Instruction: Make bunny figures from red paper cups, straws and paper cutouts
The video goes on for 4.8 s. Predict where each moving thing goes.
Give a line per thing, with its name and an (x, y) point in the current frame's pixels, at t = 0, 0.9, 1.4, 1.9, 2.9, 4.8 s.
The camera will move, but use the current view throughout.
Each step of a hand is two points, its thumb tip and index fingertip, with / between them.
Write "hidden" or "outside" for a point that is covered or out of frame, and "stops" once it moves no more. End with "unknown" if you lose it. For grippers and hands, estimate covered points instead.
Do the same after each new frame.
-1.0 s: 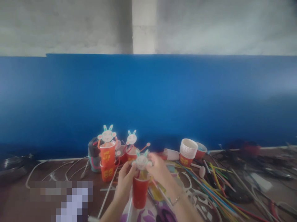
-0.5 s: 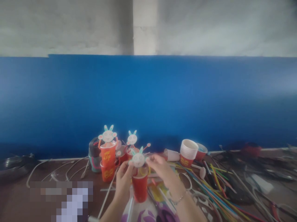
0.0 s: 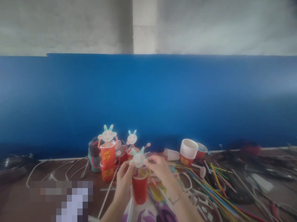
red paper cup with bunny cutout: (140, 185) (140, 186) (141, 185) (140, 180) (140, 161) (125, 167)
left hand: (134, 162)/(135, 163) (135, 162)/(136, 163) (135, 163)/(135, 165) (132, 161)/(132, 163) (125, 167)/(128, 161) (162, 213)/(165, 212)
right hand: (145, 161)/(144, 164) (146, 162)/(146, 168) (147, 161)/(145, 165) (144, 157)/(142, 154) (140, 163)/(144, 152) (125, 178)/(131, 165)

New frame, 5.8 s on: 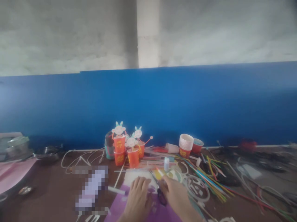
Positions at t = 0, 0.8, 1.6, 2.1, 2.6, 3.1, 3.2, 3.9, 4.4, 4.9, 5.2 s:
red paper cup: (187, 141) (187, 141) (187, 141) (187, 141) (187, 141) (187, 141) (187, 141) (187, 141) (185, 142) (185, 142) (186, 135)
black-handled scissors: (159, 191) (163, 185) (163, 188) (163, 188) (163, 188) (163, 188) (163, 188) (162, 185) (166, 187) stops
white and blue glue stick: (167, 164) (167, 164) (167, 164) (182, 158) (183, 161) stops
white paper sheet with cut-out holes: (135, 177) (135, 177) (135, 177) (135, 177) (135, 177) (135, 177) (140, 180) (144, 185) (148, 187) (153, 196) (153, 196)
left hand: (147, 195)/(152, 184) (144, 197)/(152, 190) (149, 198)/(154, 194) (147, 198)/(154, 195) (150, 202)/(155, 200) (150, 196)/(150, 196) (150, 195)/(148, 189) (150, 199)/(154, 192) (147, 200)/(154, 193) (140, 198)/(151, 190) (139, 198)/(150, 190)
right hand: (161, 182)/(160, 184) (171, 190)/(162, 181) unknown

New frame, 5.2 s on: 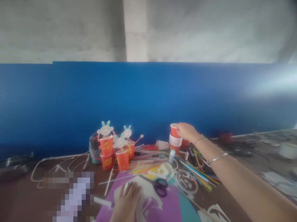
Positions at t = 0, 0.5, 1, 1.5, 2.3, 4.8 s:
red paper cup: (175, 131) (151, 154) (137, 174) (134, 178) (135, 178) hidden
black-handled scissors: (157, 185) (157, 185) (157, 185) (153, 183) (160, 183) (164, 196)
left hand: (130, 200)/(141, 189) (133, 184)/(134, 183) (139, 174)/(132, 167) (135, 179)/(136, 177) (134, 175)/(137, 174) unknown
right hand: (178, 130)/(173, 128) (160, 149)/(158, 153) (154, 168)/(148, 167) (159, 189)/(153, 186) (157, 181)/(150, 171) (155, 190)/(146, 183)

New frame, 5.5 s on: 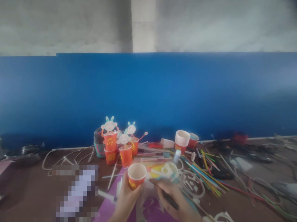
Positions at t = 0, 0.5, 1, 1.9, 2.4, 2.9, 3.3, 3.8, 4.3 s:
red paper cup: (137, 176) (136, 176) (138, 178) (137, 178) (137, 171) (138, 169) (139, 169) (138, 174) (145, 180)
black-handled scissors: (167, 196) (166, 197) (165, 192) (163, 200) (159, 190) (156, 178) (153, 185) (161, 186) (163, 196)
left hand: (142, 181)/(135, 168) (143, 180)/(137, 168) (143, 183)/(139, 172) (139, 183)/(141, 175) (139, 170)/(139, 166) (141, 168)/(142, 166) (141, 171)/(144, 172) (140, 175)/(144, 172) (144, 185)/(153, 182)
right hand: (159, 188)/(149, 181) (159, 188)/(149, 183) (159, 191)/(150, 187) (158, 191)/(149, 184) unknown

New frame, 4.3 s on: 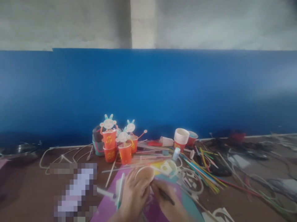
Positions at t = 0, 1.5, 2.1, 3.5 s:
red paper cup: (144, 178) (140, 172) (139, 178) (144, 180)
black-handled scissors: (163, 194) (153, 195) stops
left hand: (144, 183)/(152, 180) (146, 176)/(138, 161) (140, 174)/(138, 160) (150, 187)/(146, 166)
right hand: (155, 186)/(147, 189) (185, 182)/(178, 178) (166, 175)/(159, 168) (155, 182)/(151, 183)

